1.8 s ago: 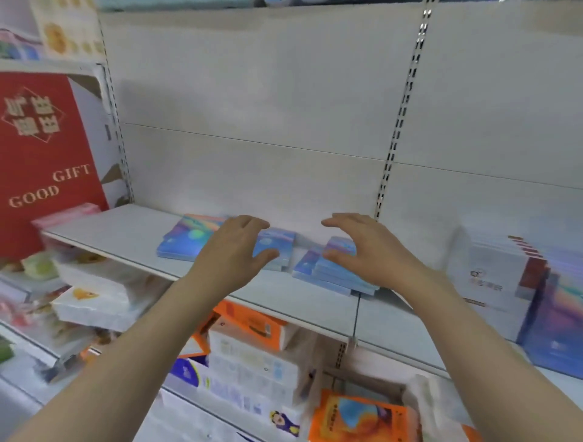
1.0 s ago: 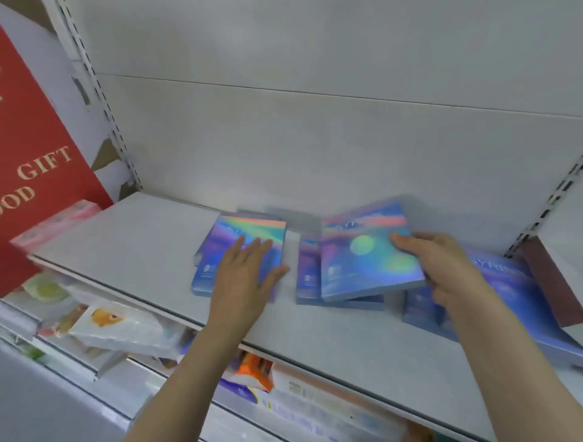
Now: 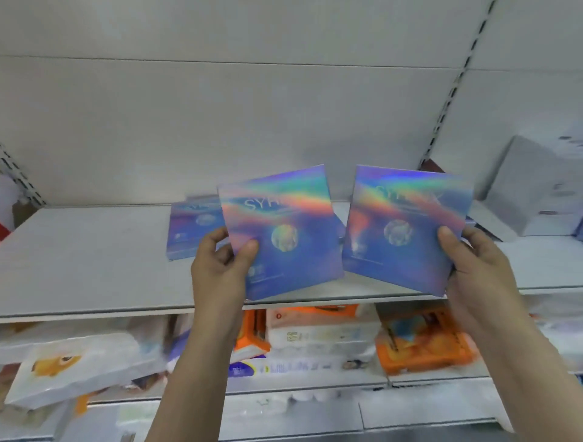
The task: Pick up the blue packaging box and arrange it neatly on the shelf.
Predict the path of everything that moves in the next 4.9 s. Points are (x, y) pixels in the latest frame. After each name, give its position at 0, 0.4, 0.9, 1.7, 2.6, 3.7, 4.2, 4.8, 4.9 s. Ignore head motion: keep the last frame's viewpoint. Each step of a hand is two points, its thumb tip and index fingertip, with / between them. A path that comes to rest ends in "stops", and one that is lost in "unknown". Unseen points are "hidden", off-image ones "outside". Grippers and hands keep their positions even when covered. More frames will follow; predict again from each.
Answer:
iridescent blue SYRINX box: (404, 230) outside outside outside outside outside stops
iridescent blue SYRINX box: (281, 232) (472, 237) outside outside outside stops
left hand: (253, 243)/(239, 229) (442, 242)/(429, 222) outside outside outside outside outside (350, 237)/(325, 213) (327, 235)/(303, 215)
right hand: (442, 228)/(438, 222) outside outside outside outside outside outside (370, 231)/(359, 202) (338, 229)/(335, 202)

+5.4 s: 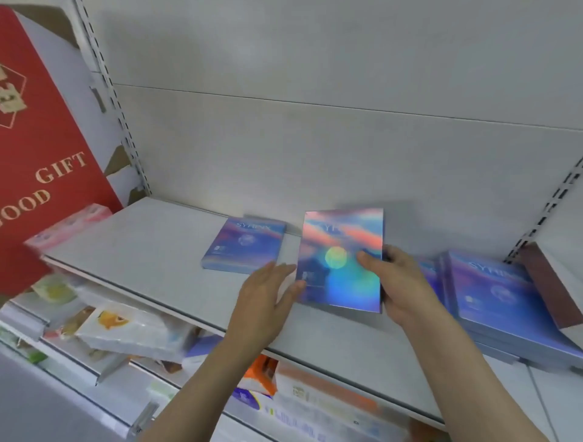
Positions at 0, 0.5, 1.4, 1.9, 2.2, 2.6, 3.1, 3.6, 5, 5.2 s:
iridescent blue SYRINX box: (341, 260) (330, 293) (338, 373) outside outside outside outside outside outside outside
iridescent blue SYRINX box: (245, 244) (239, 271) (272, 310) (500, 391) outside outside outside outside outside outside
left hand: (301, 282)/(294, 265) (240, 306)/(238, 288) (250, 330)/(227, 300) (464, 417)/(449, 395) outside outside outside outside outside outside
right hand: (357, 257)/(356, 251) (366, 291)/(371, 281) (384, 370)/(395, 360) outside outside outside outside outside outside outside

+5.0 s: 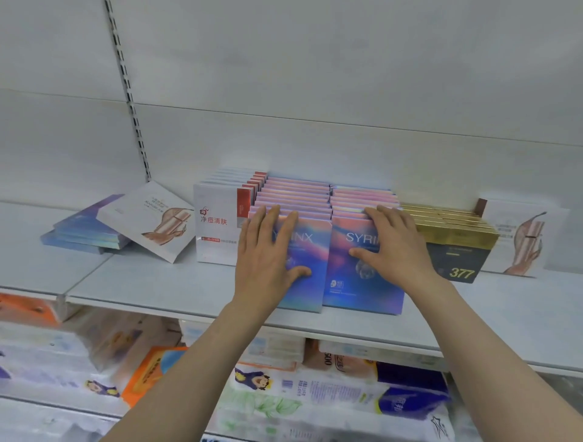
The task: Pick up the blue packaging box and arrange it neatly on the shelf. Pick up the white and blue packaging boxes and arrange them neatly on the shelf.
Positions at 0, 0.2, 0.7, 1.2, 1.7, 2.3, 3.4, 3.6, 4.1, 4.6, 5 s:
iridescent blue SYRINX box: (365, 266) (364, 266) (355, 274) (355, 274) (355, 274) (355, 274) (355, 274) (355, 274) (355, 274) (355, 274) hidden
iridescent blue SYRINX box: (297, 264) (297, 264) (272, 259) stops
white MARUBI box: (150, 220) (150, 220) (150, 220) (152, 214) (114, 183) (148, 200) (299, 271) (393, 321) (442, 317) (450, 267) (506, 249)
iridescent blue SYRINX box: (91, 221) (91, 221) (91, 221) (91, 221) (91, 221) (92, 215) (149, 243) (238, 267) (284, 258) (307, 263) (371, 267)
left hand: (309, 271)/(290, 214) (307, 269)/(290, 215) (139, 228)/(118, 194) (116, 201)/(115, 197) (34, 183)/(39, 179) (83, 218)/(77, 218) (130, 272)/(131, 263) (214, 295)/(211, 286) (261, 276)/(251, 267) (281, 277)/(267, 267) (347, 283)/(328, 268)
right hand: (351, 248)/(368, 208) (351, 249)/(368, 208) (162, 203)/(174, 173) (125, 236)/(138, 217) (120, 189)/(129, 186) (129, 198)/(142, 193) (311, 289)/(334, 271) (432, 349)/(452, 329) (491, 341)/(504, 324) (483, 286)/(496, 272) (552, 270)/(556, 258)

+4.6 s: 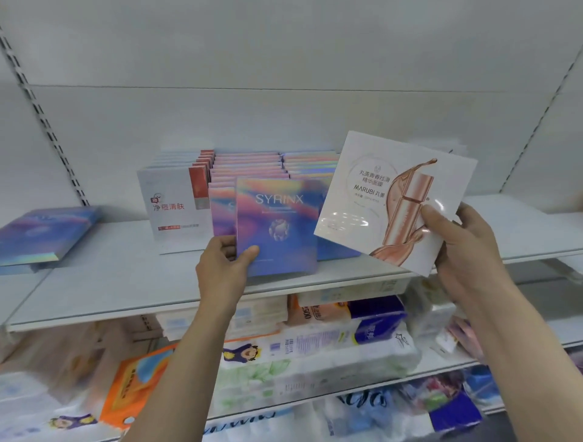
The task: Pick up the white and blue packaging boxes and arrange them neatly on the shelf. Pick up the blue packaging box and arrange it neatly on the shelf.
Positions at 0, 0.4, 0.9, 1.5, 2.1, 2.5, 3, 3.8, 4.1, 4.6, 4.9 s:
white MARUBI box: (396, 202) (435, 179) (422, 174) (449, 173) (501, 176) (465, 178) (431, 180) (424, 180) (433, 181) (443, 185) (443, 185)
iridescent blue SYRINX box: (277, 226) (334, 218) (337, 223) (335, 221) stops
left hand: (255, 245)/(239, 240) (316, 236)/(297, 228) (333, 244)/(314, 221) (370, 243)/(327, 213) (431, 191)/(410, 163) (413, 189)/(402, 164) (410, 190)/(401, 166) (410, 191)/(401, 165) (420, 179)/(399, 152) (341, 162)/(320, 114) (149, 232)/(109, 162)
right hand: (424, 208)/(430, 196) (466, 186)/(467, 177) (454, 175)/(449, 164) (483, 172)/(475, 162) (533, 170)/(530, 161) (496, 174)/(493, 166) (457, 180)/(459, 168) (444, 172)/(448, 172) (460, 152)/(474, 153) (396, 131)/(383, 97) (237, 200)/(214, 140)

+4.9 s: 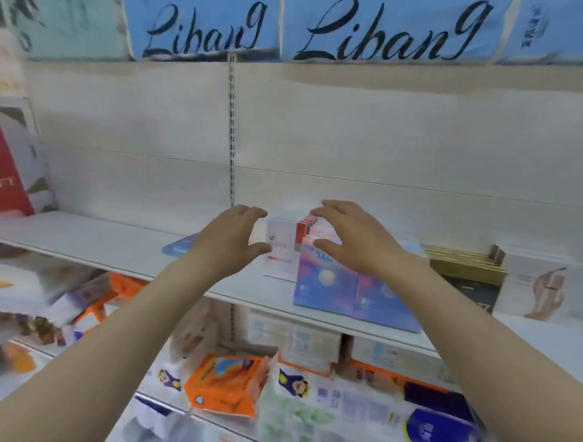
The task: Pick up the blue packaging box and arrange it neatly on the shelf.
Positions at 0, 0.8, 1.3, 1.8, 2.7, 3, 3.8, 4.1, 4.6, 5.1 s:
iridescent blue SYRINX box: (184, 244) (184, 244) (235, 236) (208, 251) (204, 262) (231, 272) (327, 281) (339, 280) (347, 280) (400, 291)
iridescent blue SYRINX box: (186, 250) (186, 250) (192, 243) (144, 257) (134, 259) (149, 274) (248, 269) (272, 264) (301, 268) (325, 280)
left hand: (271, 243)/(266, 209) (178, 242)/(178, 226) (181, 253)/(186, 239) (130, 257)/(125, 260) (122, 268)/(116, 247) (130, 278)/(128, 268) (226, 276)/(223, 265) (250, 270)/(248, 260) (280, 274)/(279, 264) (325, 311)/(324, 280)
right hand: (315, 239)/(313, 208) (205, 245)/(219, 233) (232, 239)/(233, 238) (206, 257)/(207, 254) (189, 272)/(201, 268) (223, 280)/(235, 278) (337, 287)/(346, 282) (344, 282)/(356, 277) (348, 267)/(361, 265) (418, 288)/(423, 286)

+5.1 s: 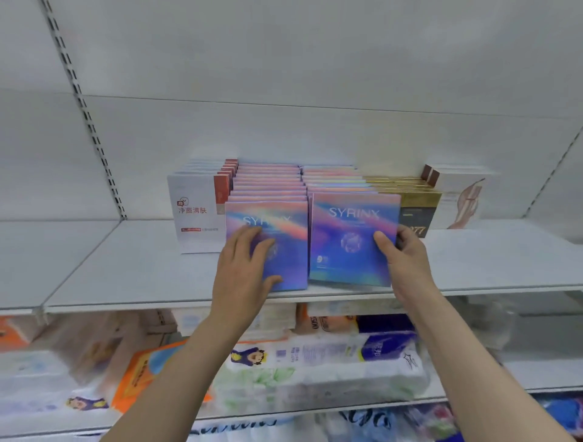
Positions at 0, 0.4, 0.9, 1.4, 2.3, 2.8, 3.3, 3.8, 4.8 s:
left hand: (276, 285)/(267, 249) (275, 280)/(253, 239) (277, 271)/(260, 225) (278, 271)/(240, 225) (281, 259)/(230, 215) (280, 254)/(229, 209) (285, 250)/(229, 207) (284, 251)/(228, 206) (307, 184)/(282, 169)
right hand: (376, 233)/(379, 228) (358, 245)/(380, 225) (345, 256)/(366, 233) (341, 263)/(364, 230) (346, 248)/(359, 225) (342, 251)/(361, 224) (340, 248)/(358, 226) (337, 242)/(367, 220) (344, 161)/(342, 166)

